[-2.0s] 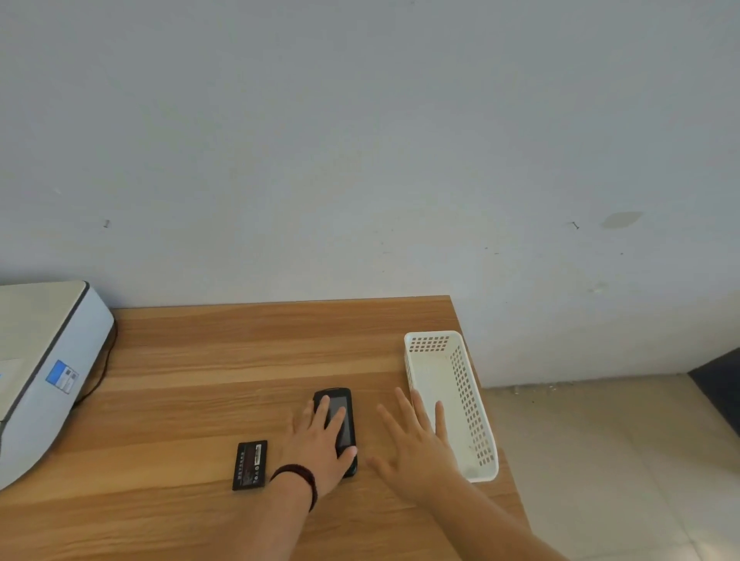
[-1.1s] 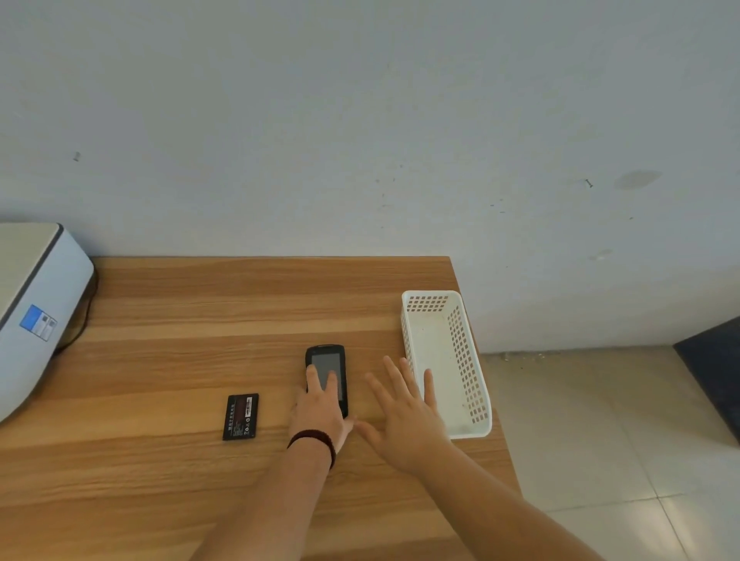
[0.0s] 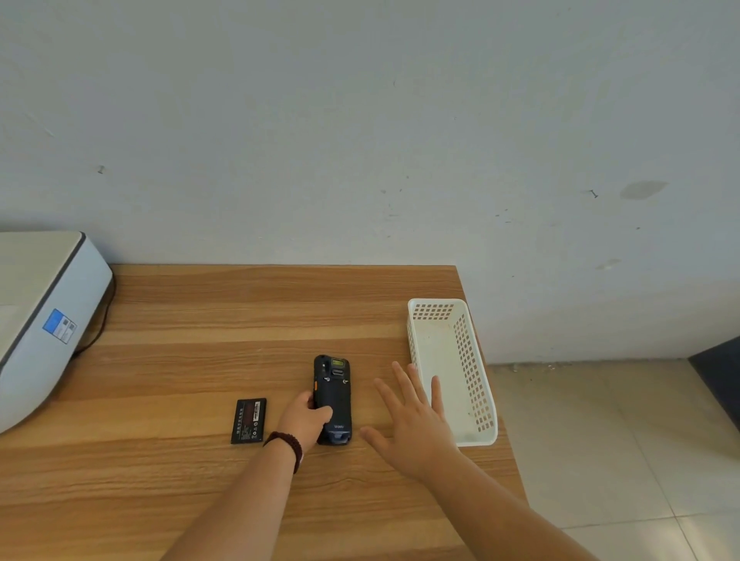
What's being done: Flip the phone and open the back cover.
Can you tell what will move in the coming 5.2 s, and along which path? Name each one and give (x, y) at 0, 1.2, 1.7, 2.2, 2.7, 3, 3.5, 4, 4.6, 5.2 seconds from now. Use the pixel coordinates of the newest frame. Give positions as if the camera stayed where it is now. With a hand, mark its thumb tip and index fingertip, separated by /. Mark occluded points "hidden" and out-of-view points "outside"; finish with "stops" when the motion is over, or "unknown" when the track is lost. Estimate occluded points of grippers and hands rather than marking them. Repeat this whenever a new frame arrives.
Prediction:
left hand: (329, 411)/(330, 399) (348, 440)/(339, 395) (338, 440)/(336, 396) (313, 379)/(319, 370) (317, 368)/(322, 367) (318, 368)/(321, 363) (318, 367)/(319, 353) (311, 374)/(316, 363) (315, 373)/(318, 375) (314, 372)/(318, 376)
right hand: (362, 424)/(377, 373) (355, 419)/(369, 370) (336, 406)/(349, 368) (339, 392)/(342, 375) (347, 376)/(343, 372) (349, 382)/(345, 376) (346, 379)/(346, 376) (344, 373)/(346, 376) (341, 381)/(346, 388) (345, 374)/(343, 379)

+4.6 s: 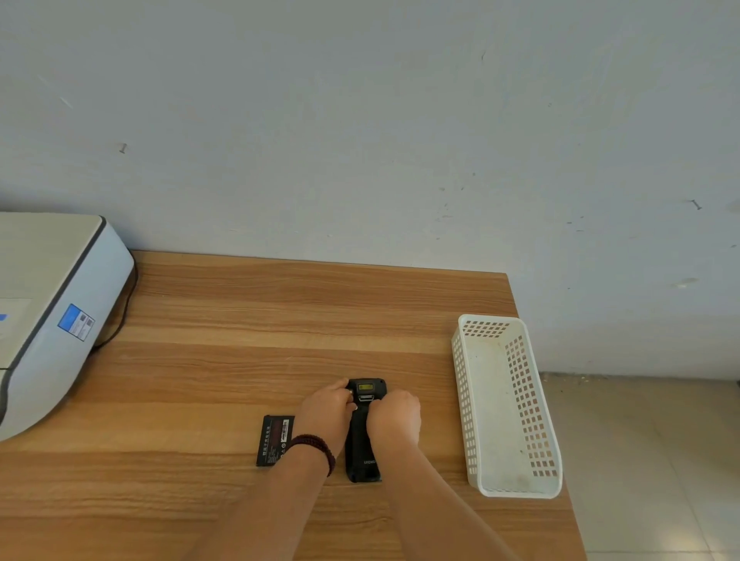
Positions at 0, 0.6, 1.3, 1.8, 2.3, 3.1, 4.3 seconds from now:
left hand: (351, 394)/(353, 394) (351, 393)/(354, 395) (345, 397)/(351, 383) (341, 399)/(350, 384) (353, 402)/(350, 413) (347, 407)/(345, 406) (356, 405)/(355, 408)
right hand: (378, 402)/(382, 409) (384, 396)/(381, 400) (390, 401)/(382, 394) (391, 405)/(380, 395) (382, 404)/(380, 406) (385, 402)/(380, 408) (381, 404)/(375, 403)

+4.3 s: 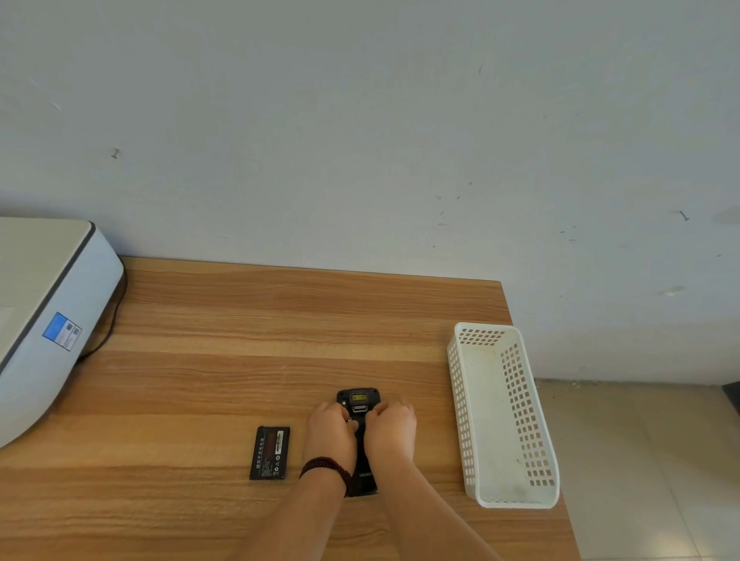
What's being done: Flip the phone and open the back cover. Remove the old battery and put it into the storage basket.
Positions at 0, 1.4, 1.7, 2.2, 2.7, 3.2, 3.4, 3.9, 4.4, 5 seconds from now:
black phone back cover: (361, 453) (363, 452) (358, 452) (359, 452) (361, 451) (358, 456) (357, 453) (358, 448) (384, 441) (417, 465)
left hand: (351, 415)/(351, 418) (354, 416)/(342, 388) (353, 414)/(348, 392) (354, 415)/(347, 389) (356, 425)/(342, 391) (360, 483)/(340, 411) (360, 481)/(338, 406) (361, 482)/(334, 411) (358, 482)/(335, 412) (352, 478)/(333, 425)
right hand: (377, 413)/(371, 413) (377, 412)/(379, 417) (374, 417)/(375, 414) (378, 410)/(376, 409) (364, 439)/(372, 408) (351, 440)/(361, 403) (342, 440)/(362, 405) (340, 440)/(365, 403) (367, 417)/(390, 392) (398, 449)/(415, 421)

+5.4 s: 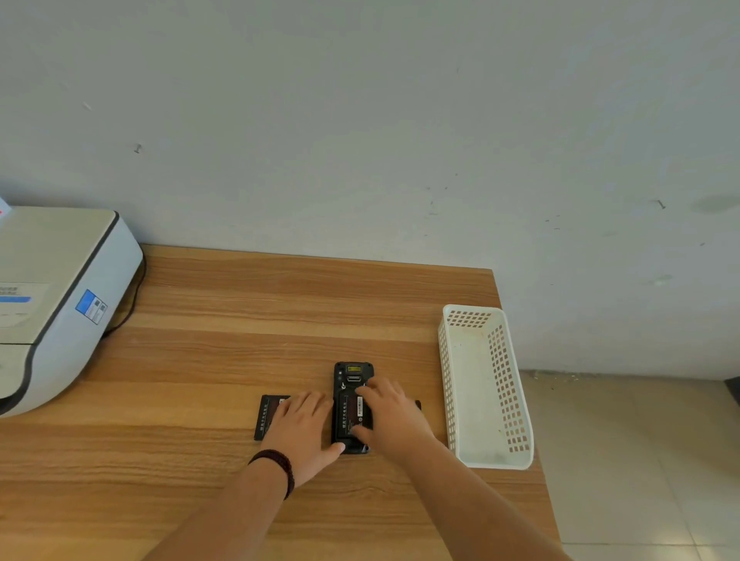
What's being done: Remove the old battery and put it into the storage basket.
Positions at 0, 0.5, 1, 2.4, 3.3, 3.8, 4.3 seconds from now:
black battery with red and white label: (351, 415) (348, 416) (346, 418) (357, 408) (479, 385) (467, 394) (467, 400)
left hand: (348, 437)/(335, 392) (351, 442)/(340, 394) (350, 443)/(341, 397) (321, 420)/(318, 401) (335, 420)/(329, 403) (329, 424)/(325, 408) (334, 418)/(332, 402)
right hand: (353, 423)/(357, 382) (353, 425)/(345, 393) (350, 430)/(350, 397) (343, 414)/(363, 383) (466, 392)/(481, 365) (462, 401)/(470, 378) (467, 365)/(477, 346)

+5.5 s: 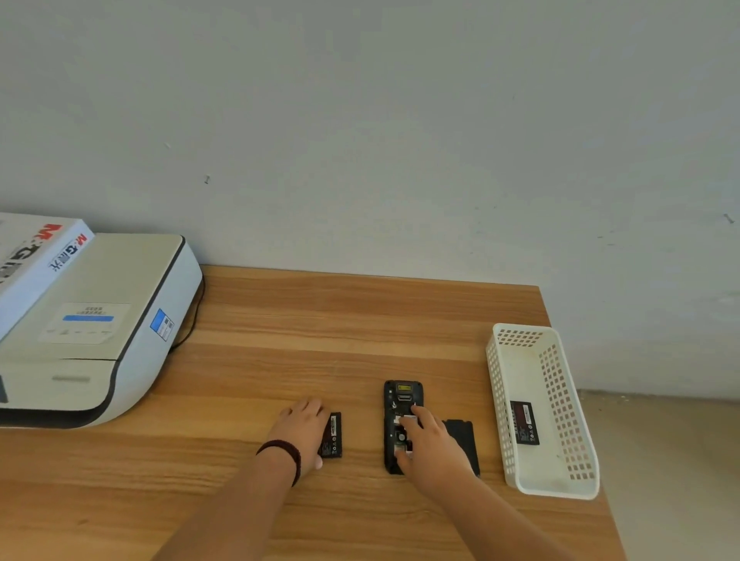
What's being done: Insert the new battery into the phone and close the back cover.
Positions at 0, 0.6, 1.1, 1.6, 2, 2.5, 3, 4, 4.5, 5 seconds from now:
black phone back cover: (461, 445) (461, 445) (461, 445) (461, 445) (461, 445) (461, 445) (461, 445) (459, 448) (458, 452) (445, 420)
black battery with red and white label: (327, 435) (367, 415) (407, 438) (407, 439) (406, 437) stops
left hand: (319, 457)/(326, 406) (369, 436)/(372, 388) (407, 455)/(408, 413) (404, 452)/(403, 425) (398, 449)/(399, 427) (398, 444)/(396, 416) (394, 437)/(394, 405) (400, 436)/(396, 404) (393, 444)/(389, 416) (390, 432)/(387, 407)
right hand: (398, 444)/(400, 412) (404, 416)/(407, 406) (421, 443)/(421, 441) (418, 441)/(422, 436) (421, 453)/(416, 428) (420, 446)/(414, 419) (417, 437)/(413, 409) (450, 433)/(459, 401) (455, 463)/(453, 415) (455, 404)/(444, 393)

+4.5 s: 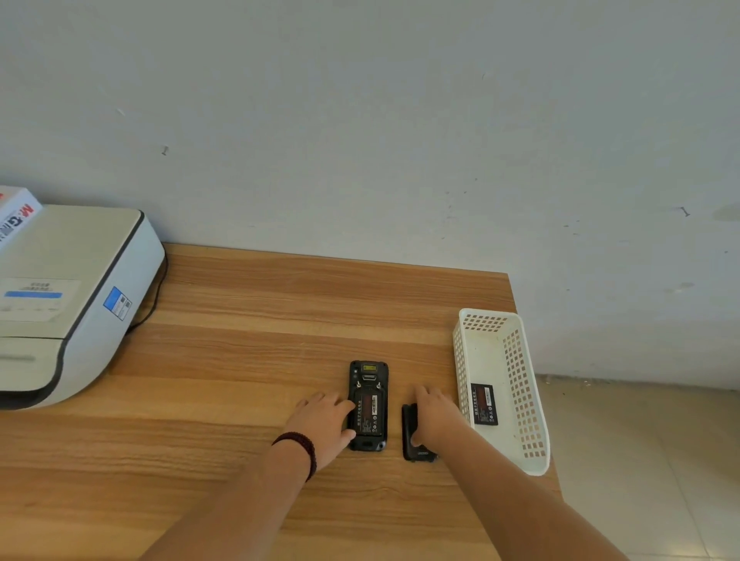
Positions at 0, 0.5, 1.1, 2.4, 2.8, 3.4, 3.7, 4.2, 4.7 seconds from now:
black phone back cover: (417, 433) (404, 401) (369, 404) (370, 407) (369, 411) (367, 423) stops
left hand: (354, 425)/(353, 398) (352, 413)/(351, 389) (342, 411)/(340, 385) (364, 400)/(361, 378) (362, 405)/(361, 383) (358, 421)/(358, 390) (358, 420)/(359, 388) (355, 426)/(359, 393) (354, 426)/(359, 394)
right hand: (416, 443)/(417, 397) (417, 386)/(407, 375) (378, 385)/(368, 374) (378, 406)/(366, 382) (375, 410)/(363, 381) (370, 420)/(367, 387) (371, 419)/(372, 387) (370, 431)/(375, 392) (370, 436)/(375, 394)

